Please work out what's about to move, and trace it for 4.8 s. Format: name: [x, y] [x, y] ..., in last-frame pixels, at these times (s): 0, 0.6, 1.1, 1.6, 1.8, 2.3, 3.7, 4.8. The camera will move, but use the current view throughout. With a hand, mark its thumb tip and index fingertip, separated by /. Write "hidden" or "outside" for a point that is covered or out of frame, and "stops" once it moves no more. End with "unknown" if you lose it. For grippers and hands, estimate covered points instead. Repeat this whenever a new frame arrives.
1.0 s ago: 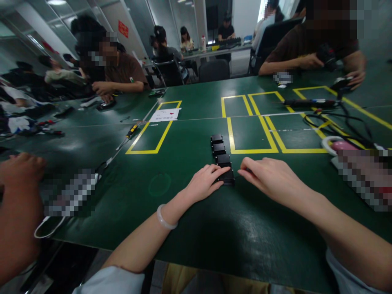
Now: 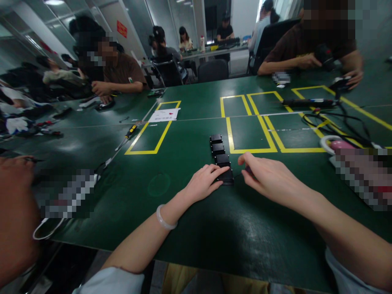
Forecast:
right hand: [244, 171]/[241, 166] [240, 170]/[245, 170] [242, 171]/[242, 169] [243, 172]/[241, 169] [239, 173]/[245, 173] [239, 172]/[245, 174] [242, 171]/[242, 169] [242, 172]/[242, 170]

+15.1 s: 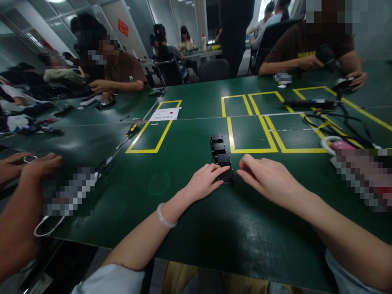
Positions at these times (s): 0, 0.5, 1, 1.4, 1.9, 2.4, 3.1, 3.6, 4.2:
right hand: [240, 172]/[244, 172] [241, 169]/[246, 171] [244, 169]/[244, 168] [244, 169]/[243, 168] [245, 170]/[242, 166] [243, 172]/[243, 170] [242, 171]/[247, 172] [239, 169]/[245, 169] [244, 169]/[241, 163]

